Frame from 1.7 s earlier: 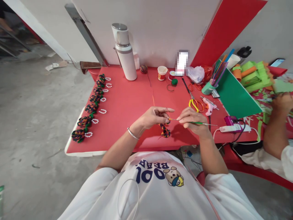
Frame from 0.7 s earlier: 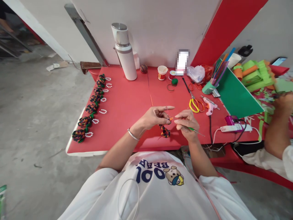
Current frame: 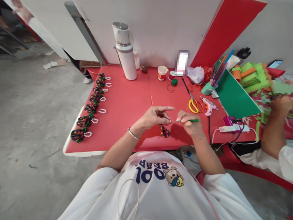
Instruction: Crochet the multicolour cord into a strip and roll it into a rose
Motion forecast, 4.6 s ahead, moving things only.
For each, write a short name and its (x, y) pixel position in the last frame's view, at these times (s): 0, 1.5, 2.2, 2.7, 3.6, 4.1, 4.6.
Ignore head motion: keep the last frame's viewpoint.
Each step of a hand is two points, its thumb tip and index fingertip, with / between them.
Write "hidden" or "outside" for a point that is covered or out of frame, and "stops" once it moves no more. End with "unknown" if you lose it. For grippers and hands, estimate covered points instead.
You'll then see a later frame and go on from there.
green crochet hook: (193, 120) (192, 122) (189, 127) (185, 131) (194, 124) stops
left hand: (171, 123)/(174, 109) (171, 119)/(172, 105) stops
right hand: (186, 125)/(180, 123) (179, 120)/(177, 120) (175, 122)/(174, 120) (174, 123)/(173, 121) (184, 118)/(180, 119) (183, 119)/(179, 120) (182, 119)/(178, 120)

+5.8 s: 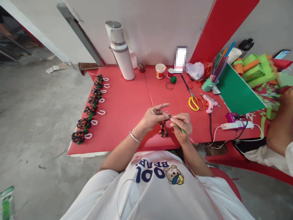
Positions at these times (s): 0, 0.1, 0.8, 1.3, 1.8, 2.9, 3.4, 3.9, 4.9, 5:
multicolour crocheted strip: (163, 128) (163, 128) (162, 130) (161, 129) (162, 130) (162, 133) (162, 135) (162, 133) stops
green crochet hook: (182, 130) (185, 128) (185, 127) (193, 122) (189, 120) (191, 126) (194, 127) (195, 130) stops
left hand: (170, 117)/(169, 105) (169, 118)/(170, 106) (170, 120)/(164, 100) (169, 121)/(170, 104) (171, 121)/(172, 103) (169, 131)/(176, 110) (168, 135)/(179, 117) (167, 127)/(177, 110) (170, 128)/(176, 108) (169, 128)/(177, 109)
right hand: (171, 123)/(169, 120) (172, 124)/(170, 120) (171, 125)/(170, 120) (181, 122)/(177, 121) (183, 119)/(178, 119) (181, 131)/(178, 127) (182, 134)/(179, 131) (178, 133)/(177, 130) stops

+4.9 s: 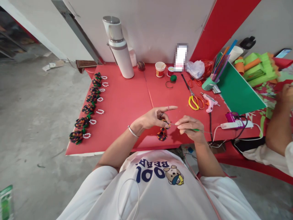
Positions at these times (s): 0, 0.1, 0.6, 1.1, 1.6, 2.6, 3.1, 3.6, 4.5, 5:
multicolour crocheted strip: (163, 133) (162, 133) (162, 133) (161, 128) (160, 124) (157, 121) (157, 122) (158, 122) (157, 121) (156, 120)
green crochet hook: (193, 130) (193, 130) (192, 125) (180, 117) (168, 105) (165, 101) (165, 99) (169, 97) (178, 95) (169, 100)
left hand: (170, 128)/(177, 108) (170, 128)/(177, 108) (167, 129)/(178, 113) (167, 115)/(167, 102) (157, 104)/(157, 97) (157, 101)/(156, 98) (156, 102)/(155, 98) (159, 104)/(158, 101) unknown
right hand: (179, 131)/(178, 129) (179, 132)/(178, 129) (180, 129)/(178, 127) (171, 113)/(170, 112) (162, 103)/(161, 103) (160, 100)/(159, 100) (161, 98)/(159, 99) (168, 95)/(165, 96) (180, 87)/(174, 98) (166, 97)/(170, 100)

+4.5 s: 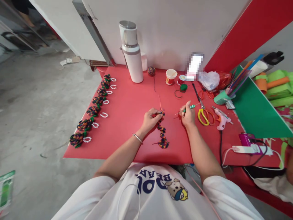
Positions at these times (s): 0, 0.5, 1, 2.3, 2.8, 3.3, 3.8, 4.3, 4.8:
multicolour crocheted strip: (162, 132) (161, 132) (161, 132) (159, 134) (157, 133) (156, 133) (160, 137) (153, 131) (153, 131)
green crochet hook: (189, 108) (177, 112) (174, 111) stops
yellow and red scissors: (204, 114) (204, 114) (204, 114) (204, 114) (204, 113) (187, 128) (166, 115) (173, 112) (169, 111)
right hand: (191, 100)/(183, 110) (174, 107)/(178, 111) (161, 118)/(159, 115) (196, 113)/(195, 109) (205, 121)/(208, 113) (188, 133)/(181, 121) (164, 108)/(160, 117) (170, 106)/(163, 112) (168, 106)/(161, 112)

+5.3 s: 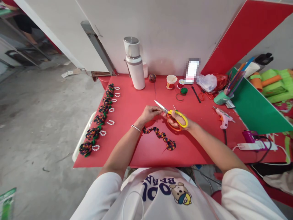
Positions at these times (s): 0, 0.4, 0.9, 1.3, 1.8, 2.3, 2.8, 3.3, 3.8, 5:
multicolour crocheted strip: (160, 134) (160, 134) (159, 135) (157, 134) (157, 135) (160, 136) (160, 135) (158, 137) (174, 149) (178, 149)
yellow and red scissors: (172, 116) (197, 117) (202, 121) stops
left hand: (164, 112)/(163, 113) (139, 108)/(140, 108) (145, 119)/(143, 120) (141, 113)/(141, 111) (144, 116)/(144, 109) (151, 121)/(150, 112) (151, 120)/(149, 115) (148, 118)/(145, 113) (117, 104)/(115, 101) (170, 128)/(168, 131)
right hand: (172, 110)/(164, 116) (194, 118)/(198, 110) (159, 114)/(162, 113) (152, 107)/(155, 111) (153, 118)/(155, 119) (152, 117)/(154, 119) (150, 117)/(148, 113) (156, 120)/(156, 103) (163, 133)/(161, 126) (172, 133)/(172, 128)

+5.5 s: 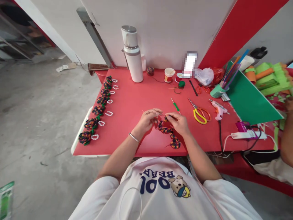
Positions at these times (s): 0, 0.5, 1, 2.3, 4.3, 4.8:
multicolour crocheted strip: (169, 131) (169, 130) (170, 130) (171, 131) (153, 119) (159, 113)
left hand: (160, 113)/(158, 116) (165, 118)/(164, 118) stops
right hand: (166, 116)/(164, 116) (165, 116)/(164, 119) (166, 114)/(166, 119) (166, 114)/(165, 114) (167, 123)/(165, 120) (167, 115)/(165, 116)

